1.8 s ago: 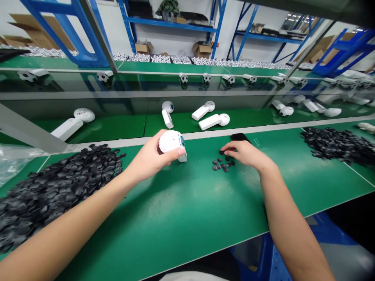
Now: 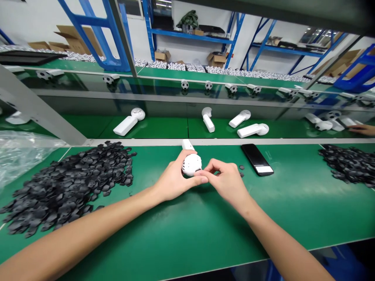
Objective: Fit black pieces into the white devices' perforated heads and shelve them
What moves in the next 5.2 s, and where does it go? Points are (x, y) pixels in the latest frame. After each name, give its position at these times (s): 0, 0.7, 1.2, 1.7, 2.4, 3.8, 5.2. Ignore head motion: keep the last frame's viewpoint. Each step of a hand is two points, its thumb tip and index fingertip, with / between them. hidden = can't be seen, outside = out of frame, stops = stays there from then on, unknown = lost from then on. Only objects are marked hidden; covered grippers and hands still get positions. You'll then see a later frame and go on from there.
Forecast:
white handheld fan: (191, 162) (194, 161) (194, 164) (190, 160) (189, 152) (196, 164) (188, 156)
small black plastic piece: hidden hidden hidden (209, 175) (196, 175) hidden hidden
left hand: (208, 179)/(197, 157) (200, 169)/(194, 158) (202, 176)/(195, 161) (198, 173)/(194, 157) (203, 183)/(202, 163) (201, 179)/(196, 150) (198, 170)/(197, 163)
right hand: (197, 171)/(207, 180) (229, 164)/(226, 165) (216, 177)/(233, 183) (211, 174)/(216, 183) (193, 177)/(201, 184) (231, 173)/(229, 172) (228, 163)/(229, 168)

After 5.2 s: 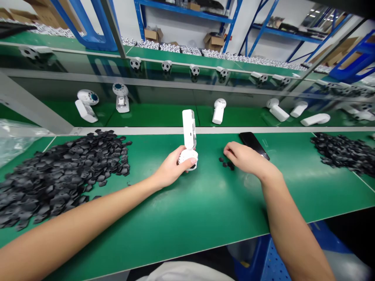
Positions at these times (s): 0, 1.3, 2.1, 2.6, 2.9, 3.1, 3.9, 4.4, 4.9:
white handheld fan: (189, 142) (203, 151) (242, 81) (264, 103) stops
white handheld fan: (121, 98) (121, 98) (121, 98) (121, 98) (196, 99) (198, 101) (215, 155) (230, 162) (233, 172)
small black plastic piece: hidden hidden hidden hidden hidden hidden (229, 144) (259, 140) (241, 147)
left hand: (198, 158)/(196, 151) (203, 172)/(197, 155) (210, 105)/(198, 105) unknown
right hand: (226, 151)/(227, 156) (193, 168)/(196, 167) (228, 154)/(229, 156) (224, 162)/(226, 159) (218, 154)/(219, 157) (219, 144)/(217, 148) (229, 148)/(227, 149) (262, 139)/(254, 142) (245, 143)/(236, 152)

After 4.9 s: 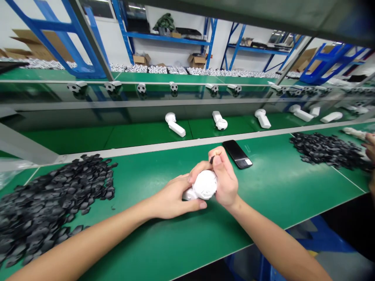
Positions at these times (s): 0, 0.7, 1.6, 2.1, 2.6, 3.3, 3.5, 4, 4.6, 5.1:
white handheld fan: (202, 186) (179, 176) (185, 176) (185, 176) (184, 175) (182, 175) (182, 174) (182, 173) (187, 160) (187, 164)
small black plastic piece: (212, 159) (184, 165) (183, 167) (183, 167) (183, 167) (183, 168) (183, 169) (181, 168) hidden hidden
small black plastic piece: hidden hidden hidden hidden hidden hidden hidden (208, 177) (185, 167) (186, 172)
left hand: (208, 206)/(207, 188) (178, 155)/(179, 152) (178, 156)/(182, 158) (182, 157)/(182, 159) (191, 169)/(183, 160) (181, 158)/(184, 160) (182, 159)/(184, 160) (178, 156)/(183, 157) (187, 175)/(179, 150) (192, 183)/(182, 154)
right hand: (213, 156)/(209, 164) (184, 168)/(185, 171) (183, 168)/(186, 171) (185, 168)/(188, 174) (186, 169)/(188, 162) (202, 163)/(200, 164) (210, 175)/(213, 174) (207, 179)/(210, 182) (186, 170)/(189, 173) (181, 174)/(197, 181)

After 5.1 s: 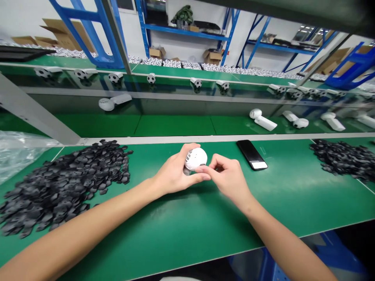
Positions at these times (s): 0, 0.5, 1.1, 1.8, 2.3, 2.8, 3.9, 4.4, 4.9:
white handheld fan: (195, 161) (190, 157) (193, 158) (193, 155) (194, 157) (194, 158) (192, 158) (189, 144) (189, 142)
small black plastic piece: hidden hidden (230, 169) (206, 160) (201, 165) (199, 168) hidden hidden hidden
small black plastic piece: hidden hidden hidden hidden hidden hidden (228, 172) (199, 163) (197, 165)
left hand: (208, 178)/(199, 148) (203, 165)/(197, 150) (203, 172)/(199, 147) (201, 169)/(198, 149) (209, 179)/(199, 153) (208, 177)/(199, 154) (199, 173)/(198, 153) (196, 169)/(199, 153) (202, 175)/(200, 156)
right hand: (198, 167)/(212, 176) (227, 153)/(220, 159) (226, 169)/(236, 178) (205, 162)/(210, 167) (197, 168)/(210, 177) (197, 170)/(210, 177) (229, 175)/(232, 178) (200, 165)/(202, 169) (193, 169)/(202, 176)

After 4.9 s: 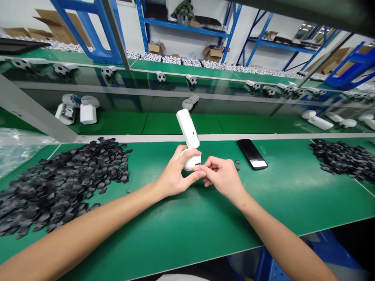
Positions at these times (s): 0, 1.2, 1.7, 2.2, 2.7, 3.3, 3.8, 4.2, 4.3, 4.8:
white handheld fan: (189, 141) (199, 146) (180, 149) (190, 153) (192, 157) (202, 122) (222, 126) stops
white handheld fan: (88, 110) (88, 110) (88, 110) (88, 110) (88, 110) (88, 110) (88, 110) (172, 111) (195, 111) (161, 197)
left hand: (203, 175)/(201, 156) (198, 166)/(195, 146) (201, 169)/(197, 154) (199, 175)/(200, 160) (204, 174)/(199, 160) (190, 127)/(181, 118) (174, 113)/(158, 108) unknown
right hand: (194, 169)/(203, 176) (230, 163)/(237, 173) (202, 165)/(203, 170) (197, 168)/(202, 172) (196, 170)/(203, 173) (241, 163)/(232, 158) (235, 171)/(231, 165) (234, 172)/(233, 171) (234, 173)/(232, 173) (237, 179)/(233, 173)

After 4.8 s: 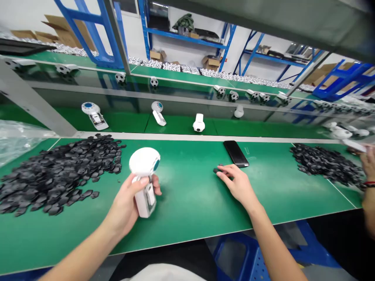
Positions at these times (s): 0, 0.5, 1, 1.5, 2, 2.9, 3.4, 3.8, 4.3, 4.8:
white handheld fan: (145, 180) (143, 212) (149, 215) (155, 213) (165, 205) (162, 210) (154, 213) (161, 205) (166, 212) (169, 215)
small black plastic piece: (216, 170) (200, 180) (174, 196) (173, 198) (179, 198) (176, 196) (169, 193) hidden hidden hidden
small black plastic piece: hidden hidden (212, 179) (212, 179) (212, 179) (219, 175) (218, 173) (176, 215) (176, 220) (174, 229)
left hand: (151, 180)/(153, 175) (138, 193)/(163, 204) (159, 188)/(169, 193) (182, 206)/(173, 186) (190, 210)/(176, 186) (178, 207)/(177, 184) (174, 199)/(170, 183) (172, 213)/(166, 184) (181, 229)/(172, 191) (180, 238)/(177, 203)
right hand: (219, 173)/(217, 169) (212, 170)/(213, 170) (174, 201)/(174, 203) (178, 202)/(176, 206) (181, 200)/(188, 203) (219, 173)/(222, 176) (220, 174)/(218, 174) (181, 213)/(180, 217) (175, 220)/(185, 230) (174, 229)/(175, 196)

